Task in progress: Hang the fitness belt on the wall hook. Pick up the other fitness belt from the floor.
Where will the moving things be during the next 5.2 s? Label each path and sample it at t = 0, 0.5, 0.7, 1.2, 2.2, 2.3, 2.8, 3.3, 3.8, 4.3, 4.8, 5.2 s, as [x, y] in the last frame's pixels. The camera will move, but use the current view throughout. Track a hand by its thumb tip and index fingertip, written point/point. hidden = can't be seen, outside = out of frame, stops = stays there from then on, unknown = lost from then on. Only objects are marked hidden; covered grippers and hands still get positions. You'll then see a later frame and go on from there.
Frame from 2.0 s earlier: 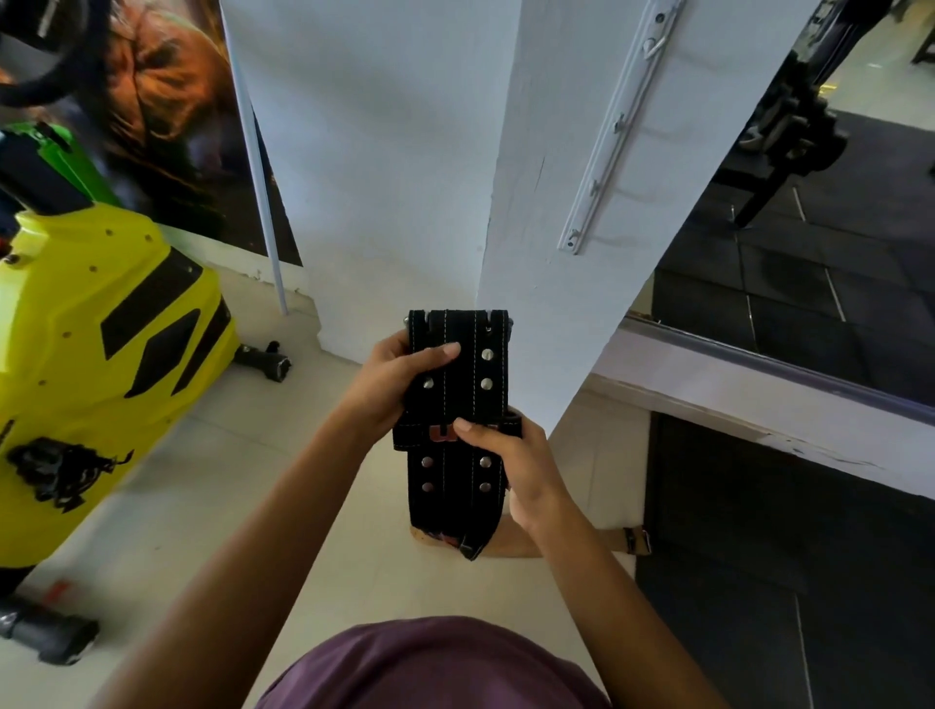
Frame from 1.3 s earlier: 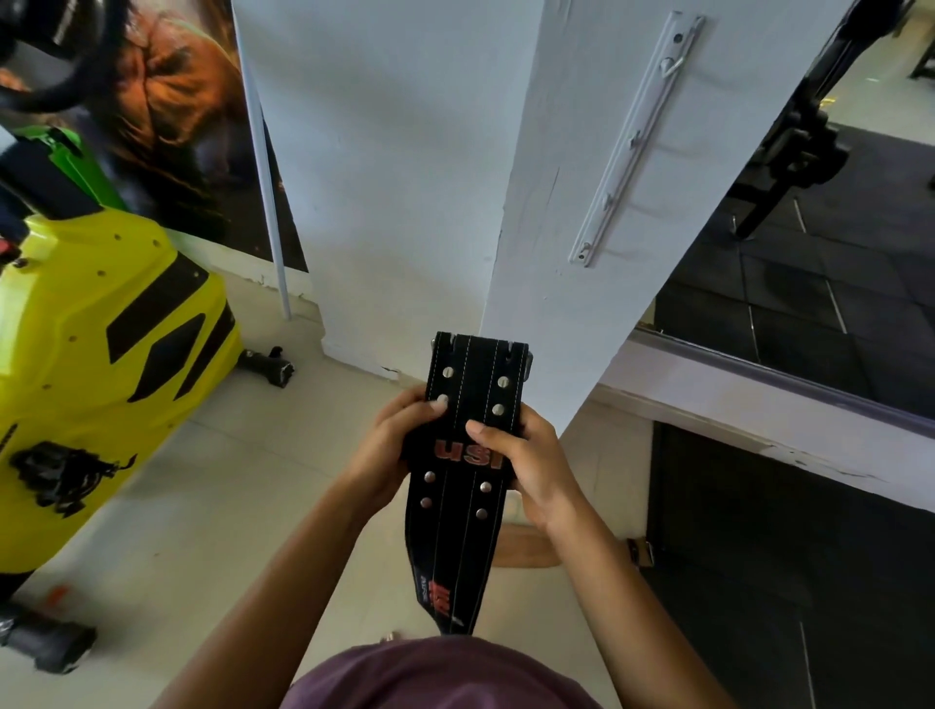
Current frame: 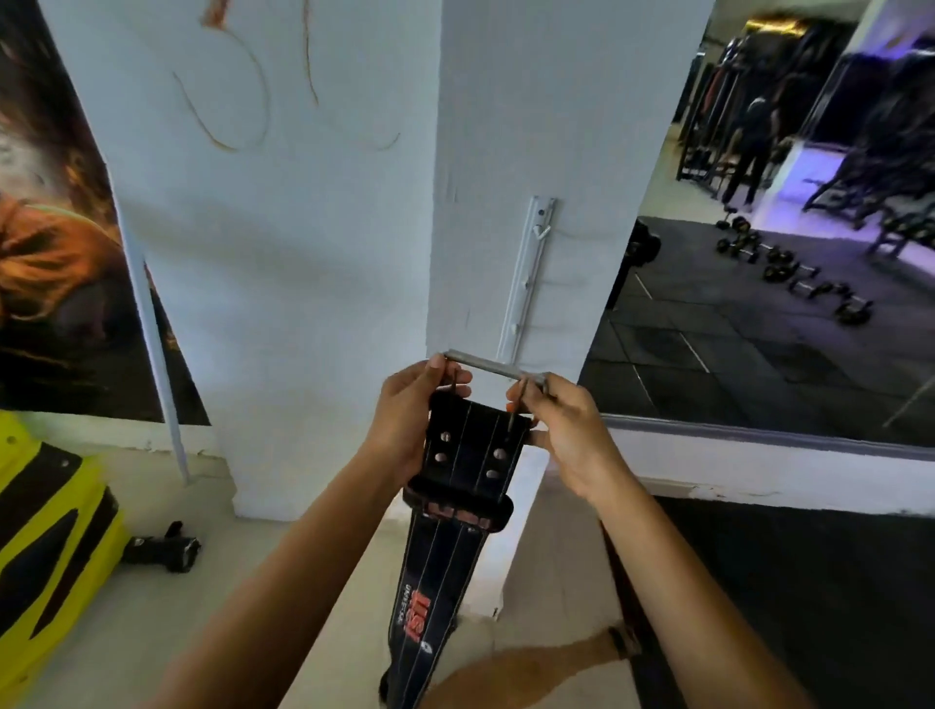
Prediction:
black USI weightlifting belt with red logo: [434, 577] [515, 320] [539, 215] [556, 150] [557, 191] [546, 229] stops
black Rishi Fitness belt with tan lining: [500, 678] [500, 678] [500, 678] [500, 678] [500, 678] [500, 678] [500, 678] [500, 678] [500, 678] [500, 678] [530, 674] [536, 669]
left hand: [439, 355]/[463, 374] outside/[544, 5] outside outside outside outside [537, 424]/[531, 406] [580, 540]/[579, 532] [625, 582]/[624, 581] [563, 651]/[557, 635] [552, 666]/[551, 657] [571, 643]/[563, 651]
right hand: [522, 385]/[508, 398] outside/[616, 24] outside outside outside outside [559, 418]/[563, 395] [602, 526]/[600, 515] [645, 589]/[643, 587] [592, 649]/[592, 653] [575, 625]/[585, 645] [591, 648]/[593, 647]

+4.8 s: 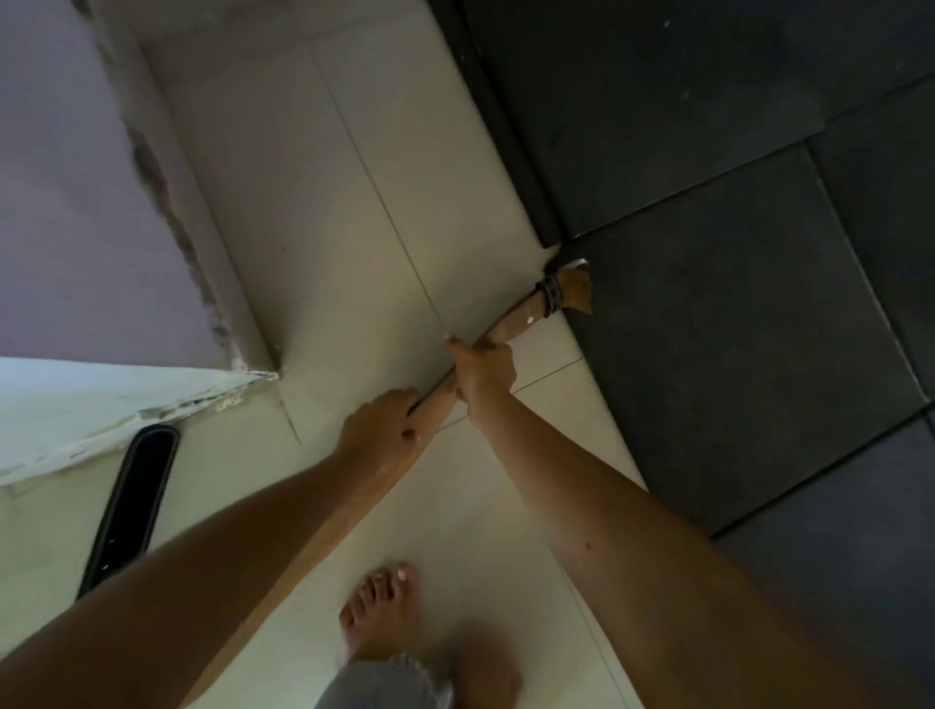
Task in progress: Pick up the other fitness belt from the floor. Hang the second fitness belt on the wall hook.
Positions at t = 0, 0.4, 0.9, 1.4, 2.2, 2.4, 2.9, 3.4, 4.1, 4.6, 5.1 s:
black Rishi Fitness belt with tan lining: [365, 500] [346, 557] hidden hidden hidden hidden hidden hidden hidden hidden hidden
left hand: [418, 430]/[412, 409] [432, 410]/[422, 428] [272, 298]/[321, 391] unknown
right hand: [442, 332]/[475, 348] [484, 384]/[491, 367] unknown

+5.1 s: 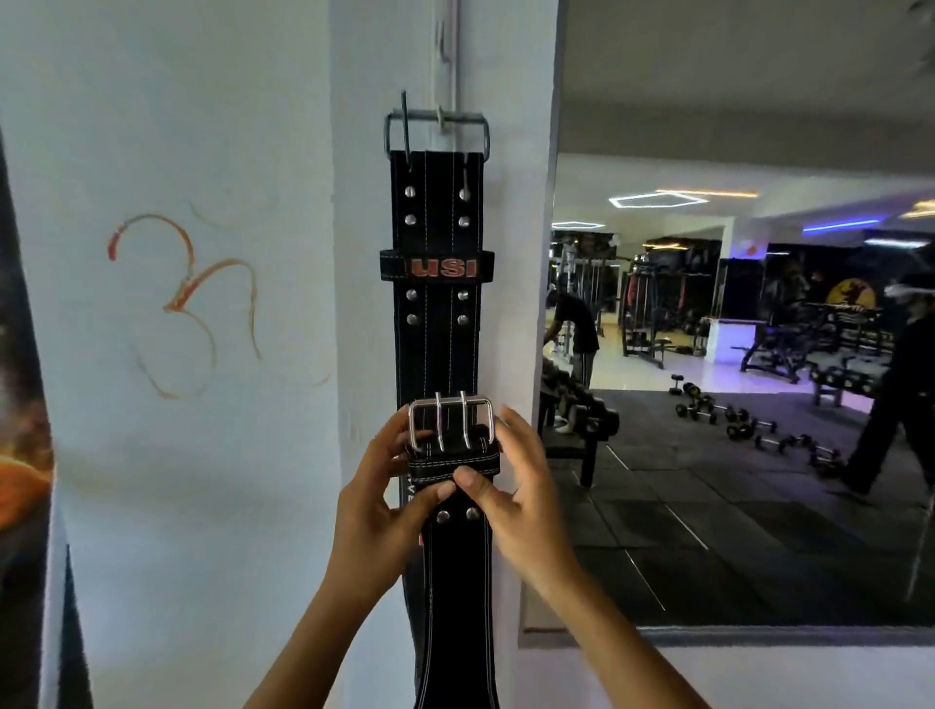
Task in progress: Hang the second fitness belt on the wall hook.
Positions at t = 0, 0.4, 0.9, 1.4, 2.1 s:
black Rishi Fitness belt with tan lining: [457, 621] [447, 419] [435, 350] [434, 375] [418, 395]
left hand: [454, 482]/[413, 403] [445, 229]/[404, 134] [447, 54]/[433, 31] [435, 115]/[409, 72] [403, 252]/[409, 226]
right hand: [458, 465]/[482, 407] [456, 220]/[491, 161] [449, 35]/[480, 12] [454, 104]/[476, 61] [461, 261]/[474, 219]

